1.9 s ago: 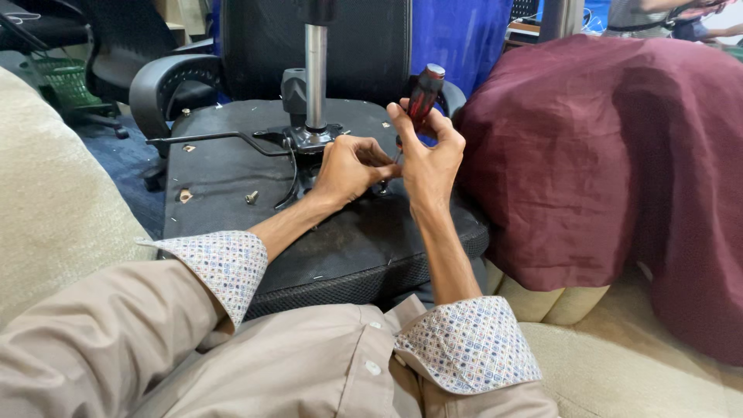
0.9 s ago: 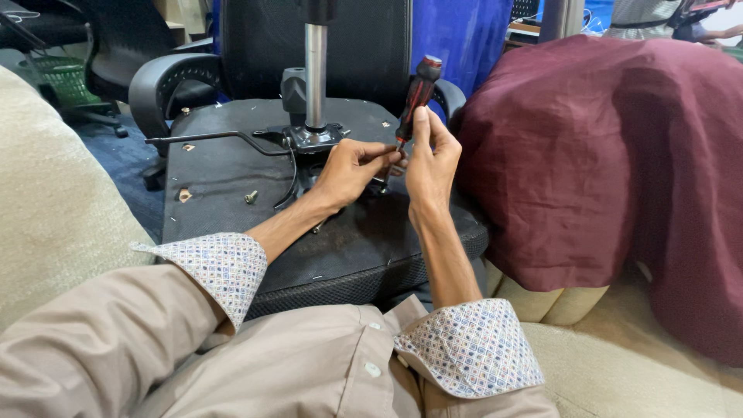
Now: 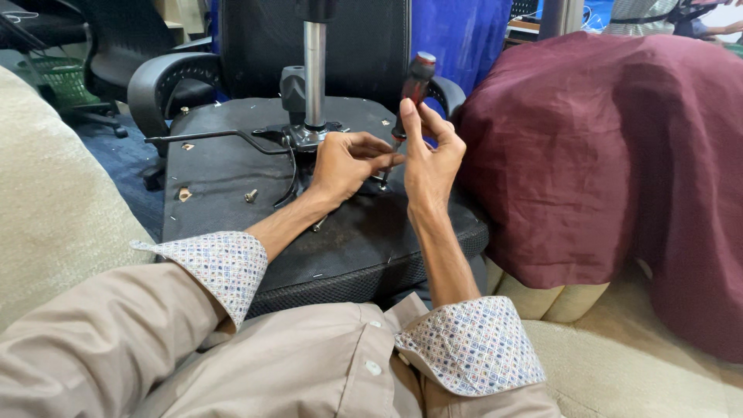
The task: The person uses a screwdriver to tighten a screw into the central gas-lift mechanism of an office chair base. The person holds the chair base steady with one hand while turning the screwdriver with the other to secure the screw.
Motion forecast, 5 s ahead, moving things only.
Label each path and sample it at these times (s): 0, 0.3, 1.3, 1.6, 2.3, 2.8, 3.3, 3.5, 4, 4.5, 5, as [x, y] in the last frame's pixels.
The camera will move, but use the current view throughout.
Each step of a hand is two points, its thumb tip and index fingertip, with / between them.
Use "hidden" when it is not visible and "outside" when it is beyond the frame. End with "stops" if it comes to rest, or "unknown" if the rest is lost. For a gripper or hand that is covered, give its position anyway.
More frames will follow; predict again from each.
left hand: [397, 160]/[392, 150] [395, 158]/[397, 150] [395, 158]/[394, 155] [399, 154]/[405, 149] [402, 150]/[408, 147] [398, 161]/[390, 153] [398, 160]/[394, 153] [399, 150]/[402, 145] [399, 161]/[393, 154] [400, 156]/[399, 149] [400, 148]/[404, 143]
right hand: [411, 106]/[410, 108] [402, 112]/[418, 103] [392, 108]/[407, 102] [406, 103]/[404, 102] [412, 102]/[416, 97] [396, 109]/[405, 101] [398, 108]/[402, 103] [409, 104]/[425, 95] [406, 105]/[426, 96] [406, 104]/[409, 97] [425, 98]/[424, 92]

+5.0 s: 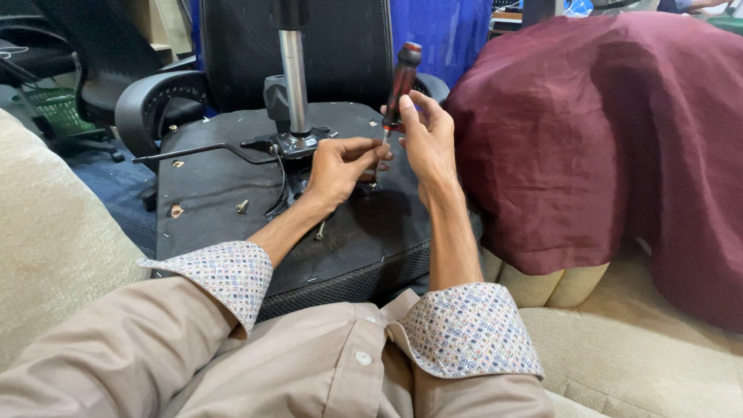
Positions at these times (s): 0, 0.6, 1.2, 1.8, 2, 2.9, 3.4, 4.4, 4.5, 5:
red and black screwdriver: [399, 88] [405, 87] [389, 86] [394, 84] [388, 84] [385, 83] [379, 84] [395, 83] [391, 82] [389, 81]
left hand: [384, 149]/[389, 143] [384, 148]/[392, 146] [380, 146]/[391, 148] [383, 146]/[394, 142] [383, 150]/[386, 147] [382, 153]/[376, 147] [380, 152]/[373, 148] [381, 149]/[384, 144] stops
right hand: [404, 97]/[404, 92] [406, 96]/[401, 88] [398, 96]/[382, 108] [387, 100]/[383, 104] [395, 92]/[392, 85] [377, 101]/[397, 91] [365, 110]/[384, 93] [376, 99]/[381, 111] [377, 99]/[392, 89] [371, 102]/[379, 99]

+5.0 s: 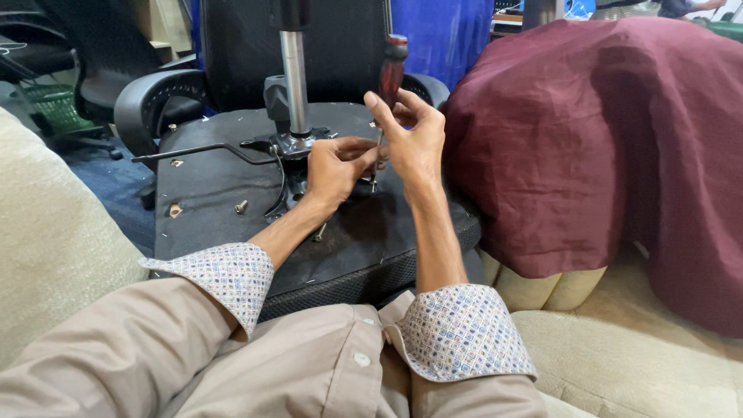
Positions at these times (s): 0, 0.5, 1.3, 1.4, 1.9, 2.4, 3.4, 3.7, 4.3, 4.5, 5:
red and black screwdriver: [390, 80] [385, 76] [390, 80] [396, 83] [386, 79] [388, 73] [392, 78] [403, 78] [422, 67] [425, 67] [389, 86]
metal screw: [373, 185] [372, 186] [374, 185] [373, 185] [372, 185] [370, 185] [373, 183] [372, 182] [365, 209] [382, 219] [382, 219]
left hand: [382, 150]/[383, 146] [377, 145]/[383, 141] [382, 154]/[378, 149] [383, 154]/[377, 148] [380, 149]/[378, 144] [380, 143]/[385, 142] [384, 156]/[379, 148] [377, 182]/[381, 163] [382, 198]/[387, 173] [370, 161]/[372, 147] [335, 122]/[342, 113]
right hand: [371, 101]/[380, 98] [377, 90]/[382, 85] [368, 97]/[381, 90] [370, 96]/[386, 86] [369, 95]/[373, 96] [380, 88]/[383, 88] [373, 93]/[387, 85] [395, 90]/[411, 72] [412, 74]/[432, 61] [413, 77]/[432, 64] [375, 93]/[399, 76]

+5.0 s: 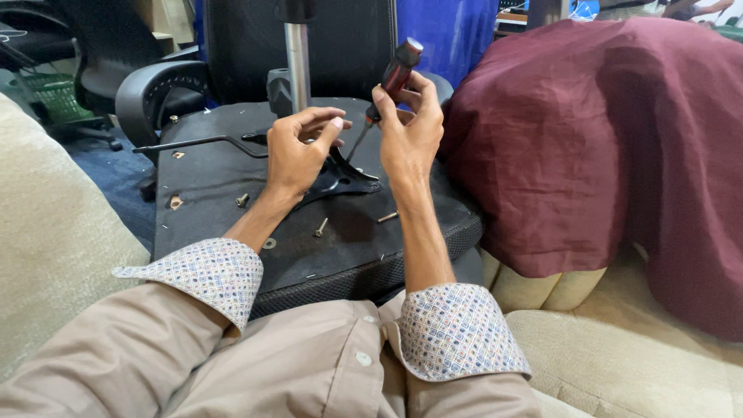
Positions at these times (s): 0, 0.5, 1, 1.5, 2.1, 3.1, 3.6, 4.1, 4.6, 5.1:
red and black screwdriver: [392, 84] [413, 90] [388, 117] [348, 164] [365, 149] [323, 171] [358, 163] [358, 163] [369, 161] [363, 168]
left hand: [338, 119]/[344, 111] [371, 193]/[371, 161] [296, 165]/[273, 167] [291, 170]/[273, 185] [322, 171]/[316, 193] [267, 158]/[268, 178] [310, 171]/[316, 190] [275, 151]/[249, 125] [280, 152]/[251, 137] [270, 156]/[245, 139]
right hand: [378, 91]/[402, 74] [400, 95]/[425, 85] [363, 117]/[386, 113] [360, 173]/[357, 162] [373, 155]/[369, 143] [337, 177]/[332, 165] [367, 168]/[352, 153] [357, 170]/[353, 156] [363, 170]/[366, 155] [363, 172]/[358, 157]

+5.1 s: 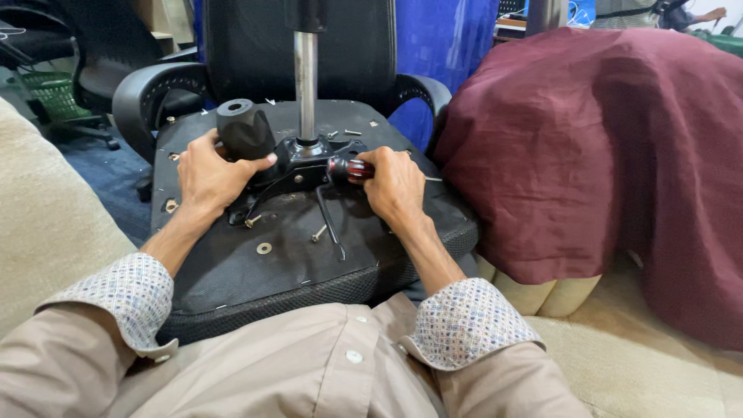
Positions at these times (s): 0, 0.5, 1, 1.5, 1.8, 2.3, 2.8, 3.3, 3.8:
red and black screwdriver: [361, 172] [355, 156] [350, 52] [260, 92] [245, 120] [222, 116] [234, 107] [238, 119] [238, 116]
black chair mechanism with gas-lift cylinder: [306, 151] [301, 142] [324, 145] stops
left hand: [267, 160]/[242, 143] [272, 152]/[244, 138] [224, 128]/[195, 108] [252, 155]/[250, 134] [245, 165]/[249, 157] [246, 160]/[245, 149] [247, 146]/[247, 128] [253, 149]/[243, 135] [255, 145]/[243, 142]
right hand: [361, 176]/[356, 161] [350, 161]/[356, 147] [311, 25]/[306, 54] [222, 75]/[225, 102] [204, 108]/[215, 118] [219, 132]/[234, 107] [234, 119]/[245, 96] [228, 128]/[247, 96] [227, 131]/[250, 96]

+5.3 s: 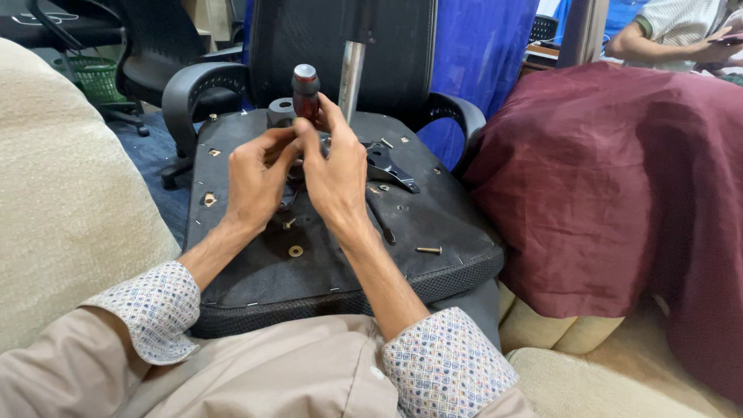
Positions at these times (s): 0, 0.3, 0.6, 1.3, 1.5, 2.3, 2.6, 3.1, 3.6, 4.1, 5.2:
red and black screwdriver: [305, 107] [305, 110] [302, 119] [305, 118] [305, 110] [301, 117] [308, 109] [309, 110] [312, 114] [311, 115] [309, 122]
right hand: [296, 123]/[318, 92] [301, 127]/[322, 96] [286, 131]/[310, 100] [299, 131]/[312, 103] [303, 125]/[317, 97] [290, 134]/[309, 108] [307, 123]/[321, 96] [309, 127]/[320, 98] [306, 129]/[321, 101] [300, 130]/[315, 104] [296, 136]/[317, 116]

